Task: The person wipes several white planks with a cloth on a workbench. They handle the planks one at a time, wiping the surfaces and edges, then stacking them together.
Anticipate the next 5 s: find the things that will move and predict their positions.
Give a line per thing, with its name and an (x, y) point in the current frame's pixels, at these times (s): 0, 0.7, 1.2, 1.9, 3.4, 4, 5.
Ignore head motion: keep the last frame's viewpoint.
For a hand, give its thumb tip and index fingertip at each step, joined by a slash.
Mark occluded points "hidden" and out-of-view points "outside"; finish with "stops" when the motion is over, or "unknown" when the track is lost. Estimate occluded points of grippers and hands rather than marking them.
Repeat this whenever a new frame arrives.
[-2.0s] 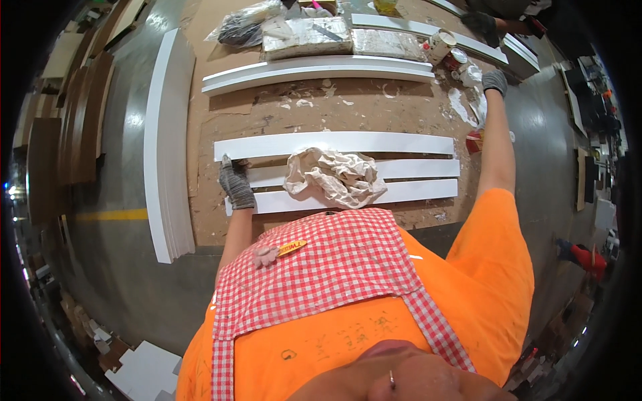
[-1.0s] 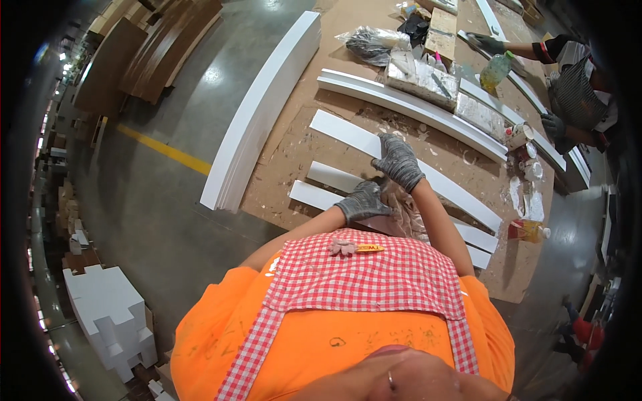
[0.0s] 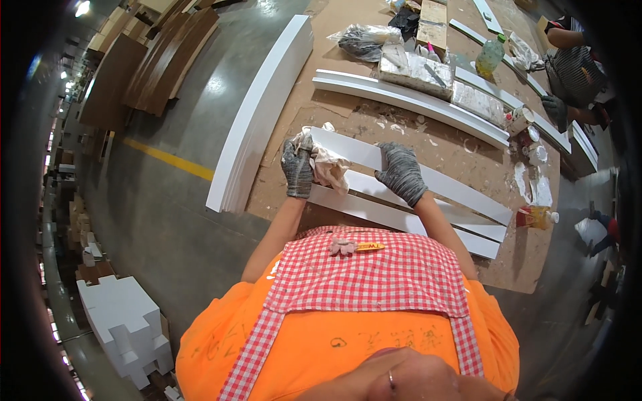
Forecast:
crumpled off-white cloth: (323, 162) (326, 182) (340, 184) (323, 184) (424, 165) (496, 184) (333, 147)
long white plank: (417, 171) (416, 169) (422, 158) (422, 163) (424, 162) (415, 161) (399, 164)
left hand: (307, 138)/(306, 139) (322, 172)/(320, 159) (331, 153)/(314, 124) (309, 128)/(319, 140) (322, 121)/(325, 125) (288, 127)/(299, 128) (262, 131)/(310, 127)
right hand: (378, 173)/(381, 148) (383, 171)/(383, 147) (391, 144)/(393, 146) (333, 205)/(327, 177) (421, 172)/(436, 163) (493, 179)/(492, 181) (333, 168)/(334, 148)

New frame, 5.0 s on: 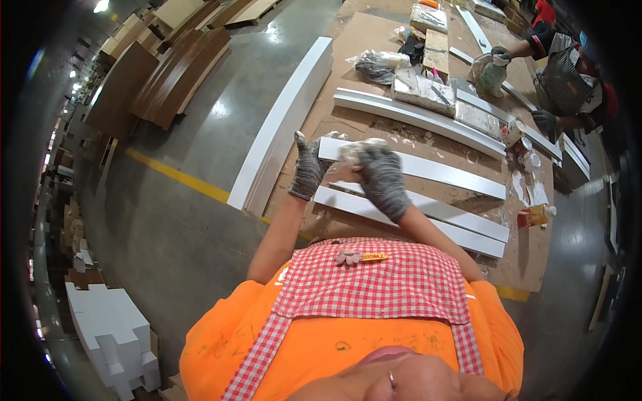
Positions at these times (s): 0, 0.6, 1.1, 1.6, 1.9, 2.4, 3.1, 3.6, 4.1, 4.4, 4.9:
crumpled off-white cloth: (357, 153) (357, 167) (486, 180) (491, 190) (495, 189) (381, 192) (365, 227) (391, 228) (420, 203) (428, 217) (437, 224)
long white plank: (417, 166) (430, 173) (429, 172) (440, 183) (439, 183) (444, 183) (424, 172) (422, 176) (431, 180) (438, 197) (423, 202)
left hand: (295, 132)/(337, 134) (321, 140)/(330, 138) (323, 136)/(330, 135) (323, 156)/(327, 159) (325, 151)/(330, 160) (322, 164)/(323, 166) (321, 162)/(326, 154) (336, 199)/(333, 169) (319, 186)/(322, 167) (337, 185)/(341, 164) (349, 190)/(351, 175)
right hand: (359, 170)/(361, 151) (365, 172)/(360, 155) (484, 181)/(490, 178) (493, 189)/(495, 191) (493, 184)/(501, 181) (385, 200)/(388, 183) (369, 219)/(365, 207) (411, 213)/(403, 213) (427, 185)/(416, 181) (434, 202)/(423, 194) (447, 212)/(436, 208)

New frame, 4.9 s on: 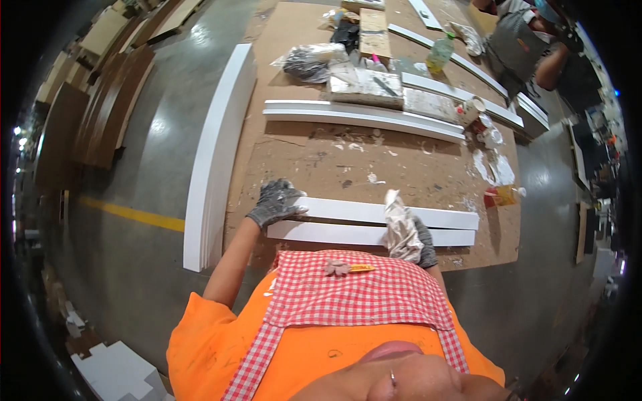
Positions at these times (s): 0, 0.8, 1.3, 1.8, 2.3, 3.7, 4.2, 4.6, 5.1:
crumpled off-white cloth: (401, 229) (387, 203) (405, 190) (282, 194) (251, 239) (472, 161) (427, 146) (261, 178) (396, 154)
long white plank: (369, 118) (369, 120) (367, 150) (375, 161) (372, 163) (363, 165) (355, 166) stops
left hand: (302, 212)/(300, 194) (275, 120)/(269, 111) (283, 172)/(279, 160) (289, 194)/(280, 180) (284, 233)/(292, 225) (247, 158)/(261, 166) (249, 164)/(265, 177) (239, 165)/(266, 164) (238, 165)/(269, 169)
right hand: (410, 214)/(397, 212) (391, 220)/(403, 208) (411, 205)/(411, 194) (295, 207)/(288, 186) (271, 246)/(254, 232) (477, 155)/(480, 152) (425, 153)/(423, 141) (275, 190)/(261, 180) (406, 167)/(399, 150)

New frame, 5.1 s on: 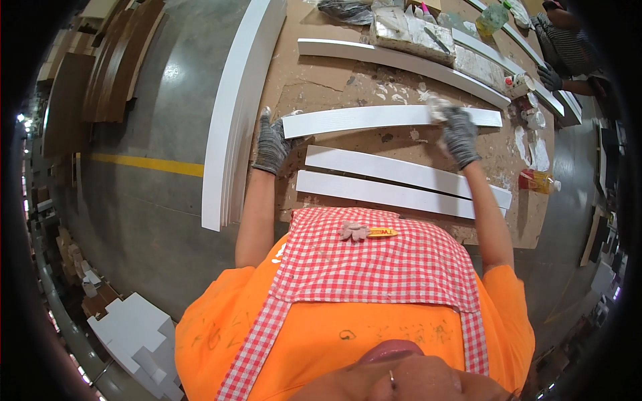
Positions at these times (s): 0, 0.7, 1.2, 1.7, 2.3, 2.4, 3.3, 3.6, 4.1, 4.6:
crumpled off-white cloth: (439, 112) (348, 172) stops
long white plank: (393, 115) (401, 112) (414, 115) (408, 118) (410, 118) (410, 118) (416, 120) stops
thin metal scraper blade: (437, 40) (437, 40) (414, 70) (389, 103) (376, 110) (354, 118) (361, 102) (411, 104) (449, 113) (432, 118)
left hand: (263, 108)/(298, 113) (288, 102)/(300, 107) (299, 100)/(319, 109) (296, 103)/(317, 113) (286, 101)/(320, 113) (281, 100)/(322, 112) (316, 110)/(323, 116) (318, 115)/(321, 113) (321, 124)/(321, 115) (314, 121)/(314, 118)
right hand: (448, 128)/(443, 108) (364, 157)/(358, 121) (428, 34)/(433, 37) (397, 110)/(400, 108) (381, 123)/(382, 119) (360, 128)/(364, 122) (366, 112)/(367, 107) (416, 115)/(417, 112) (451, 120)/(452, 119) (430, 120)/(432, 116)

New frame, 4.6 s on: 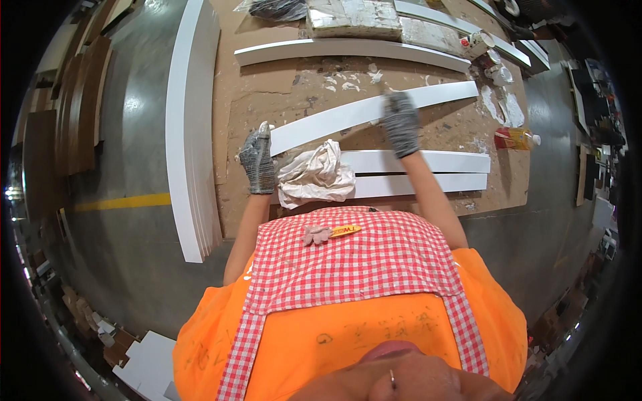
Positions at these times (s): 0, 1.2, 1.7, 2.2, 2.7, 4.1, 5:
thin metal scraper blade: (389, 98) (475, 109) (475, 106) (449, 107) (469, 107) (455, 100) (462, 94)
left hand: (267, 132)/(267, 128) (241, 120)/(246, 128) (248, 123)/(243, 126) (253, 122)/(247, 123) (253, 121)/(247, 126) (246, 128)/(244, 132) (245, 128)/(242, 131)
right hand: (388, 102)/(389, 96) (472, 112)/(474, 114) (475, 111)/(477, 111) (451, 114)/(451, 113) (470, 112)/(471, 112) (454, 101)/(454, 101) (463, 100)/(463, 98)

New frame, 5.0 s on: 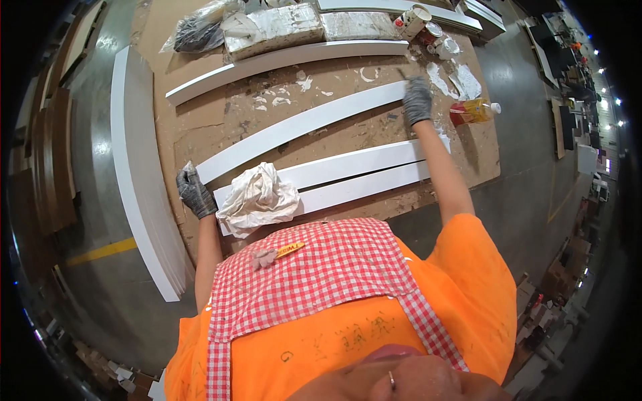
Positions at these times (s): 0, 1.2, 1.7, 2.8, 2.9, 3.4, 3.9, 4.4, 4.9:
long white plank: (303, 122) (276, 133) (273, 132) (259, 143) (260, 141) (258, 137) (265, 134) (277, 130) (287, 125)
thin metal scraper blade: (403, 77) (184, 171) (174, 175) (205, 156) (201, 159) (174, 171) (181, 157) (184, 170) (368, 81)
left hand: (191, 166)/(190, 168) (196, 189)/(183, 168) (197, 193)/(182, 168) (191, 185)/(183, 166) (192, 184)/(182, 165) (191, 181)/(181, 162) (195, 178)/(184, 158) (165, 173)/(184, 161) (176, 164)/(193, 166)
right hand: (408, 83)/(409, 81) (207, 170)/(205, 167) (185, 181)/(184, 176) (218, 154)/(206, 147) (214, 157)/(202, 150) (189, 166)/(176, 160) (193, 153)/(180, 146) (192, 174)/(191, 168) (369, 90)/(371, 87)

